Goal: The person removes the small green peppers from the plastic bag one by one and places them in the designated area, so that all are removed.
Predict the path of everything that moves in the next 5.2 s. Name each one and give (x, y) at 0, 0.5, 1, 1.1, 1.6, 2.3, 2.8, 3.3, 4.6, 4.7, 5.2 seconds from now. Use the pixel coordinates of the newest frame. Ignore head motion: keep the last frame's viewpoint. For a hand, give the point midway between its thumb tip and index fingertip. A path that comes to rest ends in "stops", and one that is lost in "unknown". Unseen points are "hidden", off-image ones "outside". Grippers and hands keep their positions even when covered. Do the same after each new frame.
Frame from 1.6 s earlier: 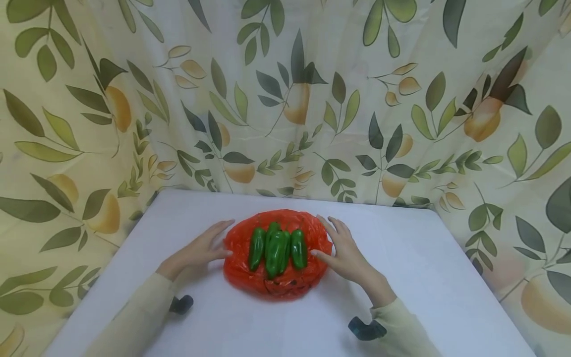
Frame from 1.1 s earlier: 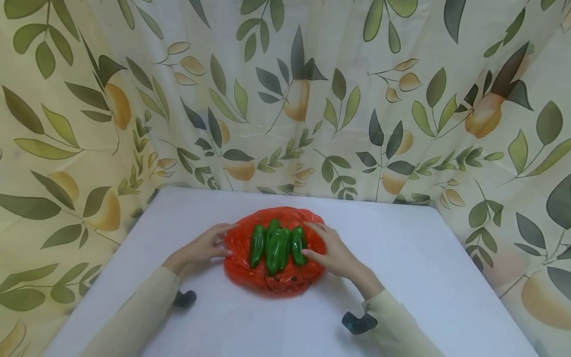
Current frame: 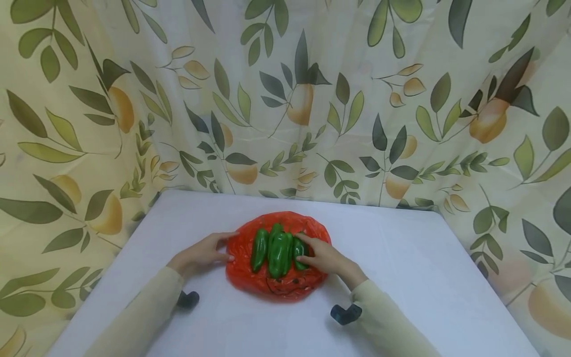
small green pepper: (300, 253) (297, 252) (306, 239) (308, 234) (333, 230) (355, 244) (351, 253) stops
right hand: (304, 246) (304, 242) (310, 227) (313, 225) (339, 219) (361, 231) (356, 242) (353, 243) (365, 227) (363, 227) (344, 225)

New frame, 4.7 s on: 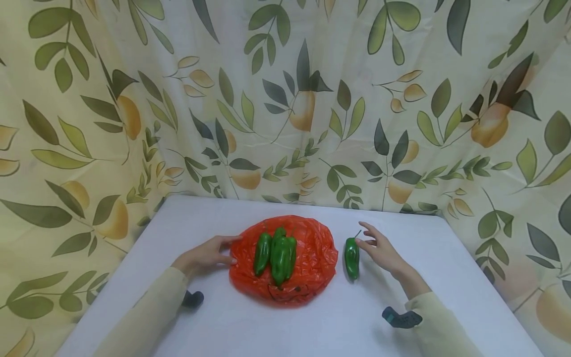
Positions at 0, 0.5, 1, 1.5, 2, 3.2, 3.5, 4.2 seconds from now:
right hand: (366, 231) (346, 228) (321, 237) (299, 248) (291, 252) (284, 253) stops

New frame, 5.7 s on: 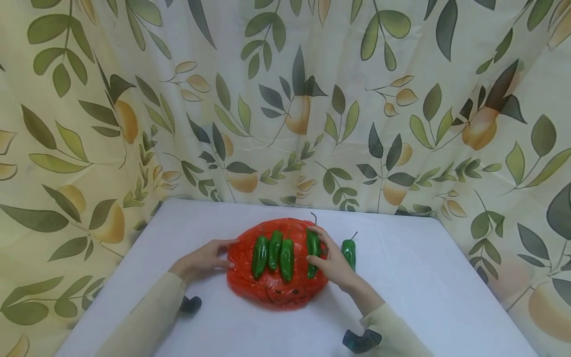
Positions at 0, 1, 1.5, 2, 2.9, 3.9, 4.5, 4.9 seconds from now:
small green pepper: (313, 253) (344, 251) (359, 249) (368, 252) (374, 260) (370, 266) stops
right hand: (317, 242) (351, 241) (366, 239) (374, 243) (382, 248) (377, 254) (377, 252) (381, 250)

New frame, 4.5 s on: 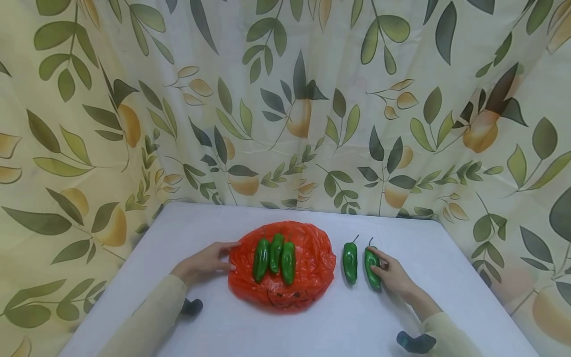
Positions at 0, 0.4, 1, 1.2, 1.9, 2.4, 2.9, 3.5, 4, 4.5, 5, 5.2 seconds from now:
right hand: (378, 255) (383, 252) (382, 241) (373, 239) (335, 248) (310, 251) (300, 249) (294, 254) (295, 256) (297, 255) (302, 249) (303, 245)

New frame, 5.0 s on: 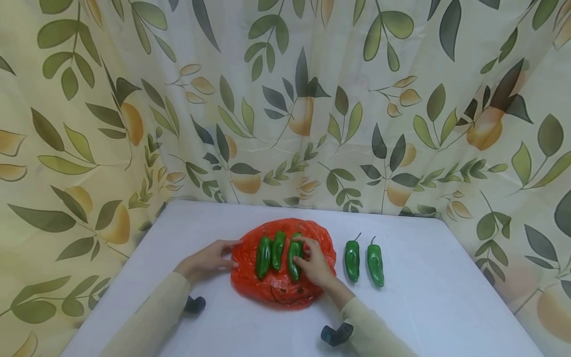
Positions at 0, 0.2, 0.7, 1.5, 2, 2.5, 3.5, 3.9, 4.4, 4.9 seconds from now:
small green pepper: (295, 257) (297, 253) (303, 247) (327, 247) (344, 253) (358, 256) (391, 260) (396, 264) stops
right hand: (304, 247) (305, 243) (311, 237) (335, 238) (352, 243) (367, 245) (400, 247) (406, 251) stops

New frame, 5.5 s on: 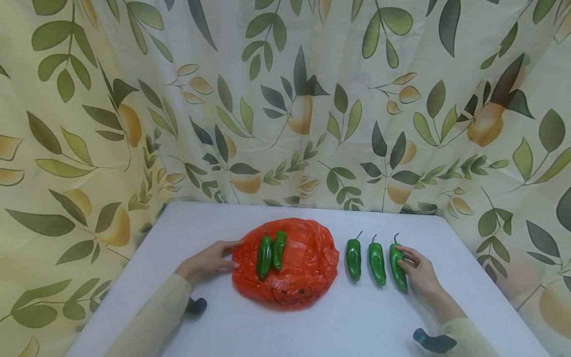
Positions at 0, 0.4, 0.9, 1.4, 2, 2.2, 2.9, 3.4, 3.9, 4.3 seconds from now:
right hand: (408, 254) (407, 254) (406, 253) (406, 253) (406, 253) (408, 251) (416, 239) (396, 231) (372, 230) (351, 232)

